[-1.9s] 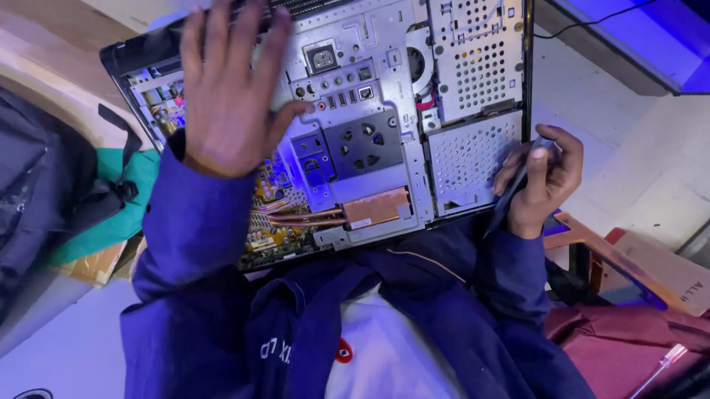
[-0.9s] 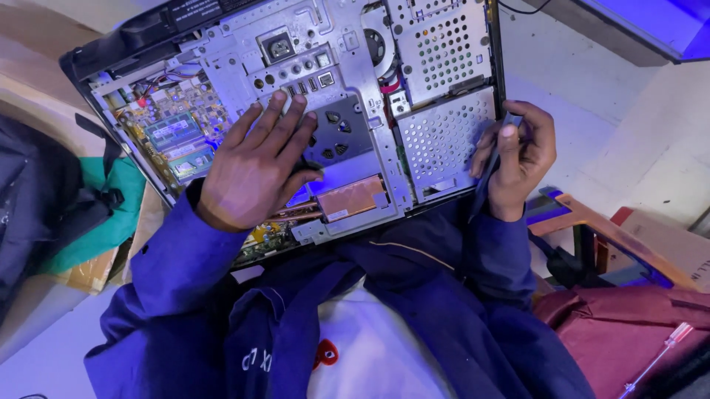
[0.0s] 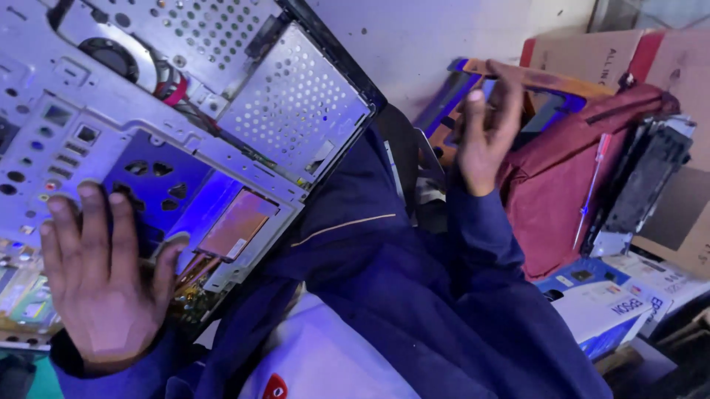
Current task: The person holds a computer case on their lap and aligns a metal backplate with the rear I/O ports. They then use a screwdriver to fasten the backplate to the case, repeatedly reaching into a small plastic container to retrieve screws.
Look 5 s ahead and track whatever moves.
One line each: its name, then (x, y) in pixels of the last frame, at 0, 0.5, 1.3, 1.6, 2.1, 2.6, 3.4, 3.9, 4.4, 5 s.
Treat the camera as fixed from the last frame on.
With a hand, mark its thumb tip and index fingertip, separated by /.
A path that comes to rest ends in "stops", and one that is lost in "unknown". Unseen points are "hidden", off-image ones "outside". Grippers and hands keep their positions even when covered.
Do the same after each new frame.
open all-in-one computer case: (105, 161) (105, 148) (99, 158) (94, 156) (95, 158) (97, 160) (78, 173) stops
silver metal stand frame: hidden hidden hidden hidden hidden (427, 97) (595, 65) (350, 201) (333, 214) (333, 261)
left hand: (186, 240)/(120, 194) (184, 247)/(125, 195) (165, 248)/(98, 189) (180, 248)/(105, 175) (178, 255)/(116, 164) (189, 264)/(111, 170) (142, 242)/outside (271, 330)/(282, 294) (236, 303)/(242, 271) (172, 291)/(165, 291)
right hand: (479, 89)/(489, 68) (368, 165)/(383, 121) (368, 167)/(371, 134) (399, 126)/(399, 105) (418, 142)/(422, 129) (438, 108)/(447, 97) (635, 128)/(675, 79) (490, 136)/(495, 87) (465, 168)/(463, 121) (499, 171)/(458, 123)

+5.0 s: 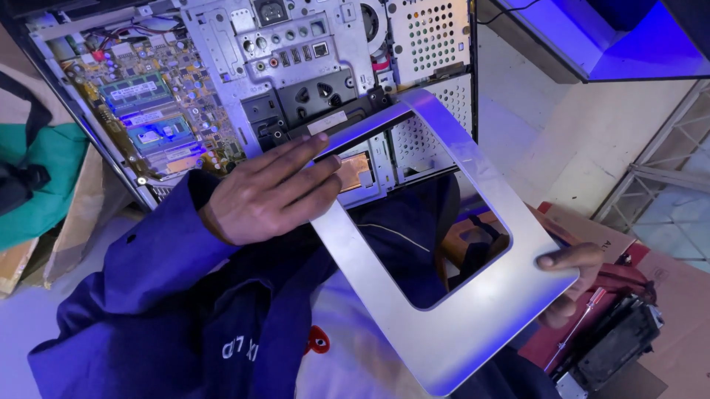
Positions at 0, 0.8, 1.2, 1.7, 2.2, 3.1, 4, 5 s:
silver metal stand frame: (438, 238) (464, 180) (445, 136) (311, 57) (299, 45) (284, 36) (279, 43) (277, 51)
left hand: (338, 185)/(334, 182) (381, 241)/(406, 229) (371, 307)/(377, 228) (201, 73)/(222, 58) (242, 93)/(234, 80) (252, 118)/(212, 93) (248, 107)/(205, 89) (240, 109)/(175, 62)
right hand: (576, 243)/(557, 199) (513, 327)/(538, 180) (529, 199)/(497, 189) outside (409, 26)/outside (409, 32)/outside (407, 15)/outside unknown

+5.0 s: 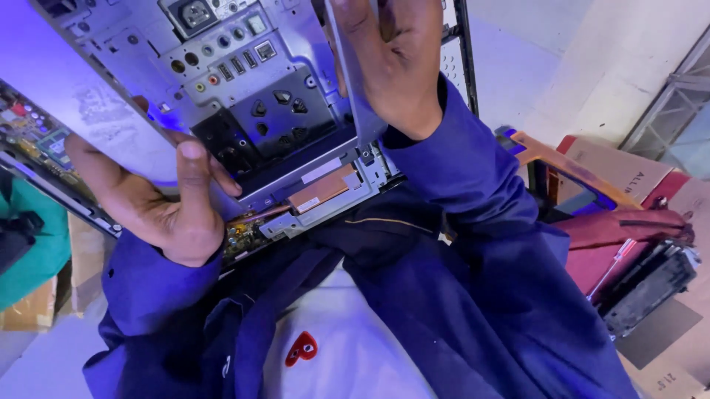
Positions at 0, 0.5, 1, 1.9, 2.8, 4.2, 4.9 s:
silver metal stand frame: (211, 72) (208, 64) (198, 65) (201, 35) (213, 37) (212, 68) (189, 17)
left hand: (187, 149)/(84, 128) (192, 158)/(80, 156) (195, 147)/(115, 130) (135, 142)/(135, 116) (152, 144)/(126, 108) (181, 124)/(92, 124) (180, 123)/(70, 131)

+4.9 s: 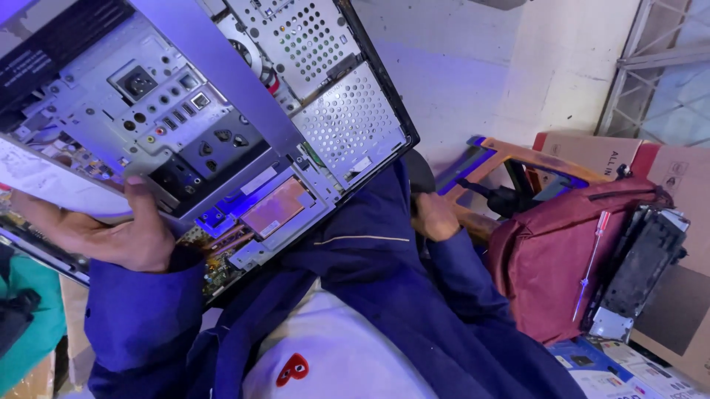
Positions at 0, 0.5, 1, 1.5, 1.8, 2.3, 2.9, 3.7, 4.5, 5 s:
silver metal stand frame: (128, 94) (119, 98) (137, 98) (159, 108) (159, 110) (142, 109) (146, 110) (110, 91) stops
grey pen-style screwdriver: hidden (416, 186) (495, 204) (368, 208) (353, 197) (343, 191) (344, 189) (345, 190) (336, 199) (509, 65)
left hand: (131, 181)/(22, 198) (139, 180)/(31, 185) (129, 176)/(46, 163) (134, 174)/(45, 162) (132, 174)/(42, 161) (129, 178)/outside (204, 225)/(173, 203) (208, 249)/(215, 226) (200, 256)/(215, 221) (205, 251)/(222, 214)
right hand: (409, 212)/(409, 206) (411, 204)/(417, 196) (488, 209)/(490, 193) (348, 216)/(354, 207) (320, 206)/(330, 197) (312, 193)/(326, 193) (305, 195)/(319, 196) (305, 193)/(320, 194) (302, 199)/(310, 195) (496, 52)/(510, 4)

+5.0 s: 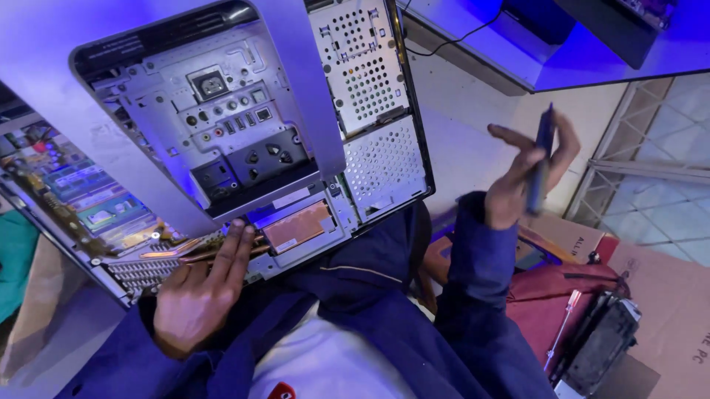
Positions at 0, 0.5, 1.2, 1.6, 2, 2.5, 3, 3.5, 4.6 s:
grey pen-style screwdriver: (541, 161) outside outside (514, 173) (398, 169) (446, 252) (347, 233) (311, 225) (330, 264)
clear plastic screw container: hidden hidden outside (512, 91) (390, 98) (401, 93) (401, 93) (401, 93) (419, 166)
left hand: (223, 257)/(249, 225) (222, 254)/(256, 219) (221, 255)/(255, 224) (219, 254)/(248, 223) (224, 261)/(245, 226) (238, 252)/(258, 219) (245, 249)/(258, 220) (271, 244)/(278, 220) (404, 143)/(408, 143)
right hand: (535, 149)/(549, 115) outside (549, 7)/(550, 9) (498, 154)/(497, 154) (411, 168)/(400, 157) (451, 256)/(413, 215) (320, 245)/(315, 244) (295, 226)/(292, 225) (311, 225)/(298, 239)

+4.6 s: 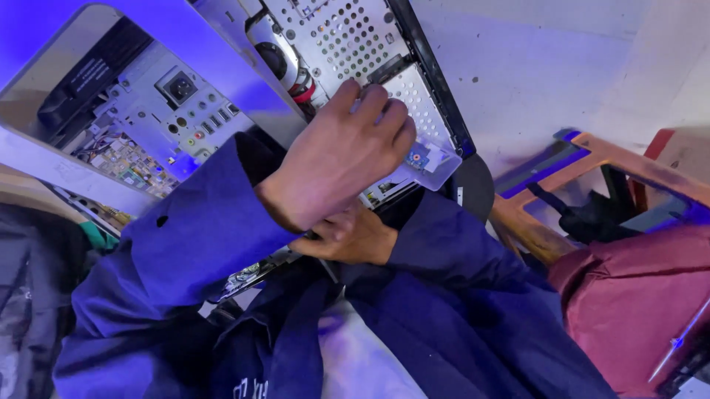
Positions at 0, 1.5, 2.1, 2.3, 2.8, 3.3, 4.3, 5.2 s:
grey pen-style screwdriver: (326, 264) (320, 252) (315, 244) stops
left hand: (385, 121)/(390, 120) (364, 135)/(360, 153) (369, 122)/(360, 139) (364, 127)/(356, 146) (368, 135)/(358, 155) (365, 138)/(360, 153) (364, 141)/(374, 141) (358, 164)/(360, 158)

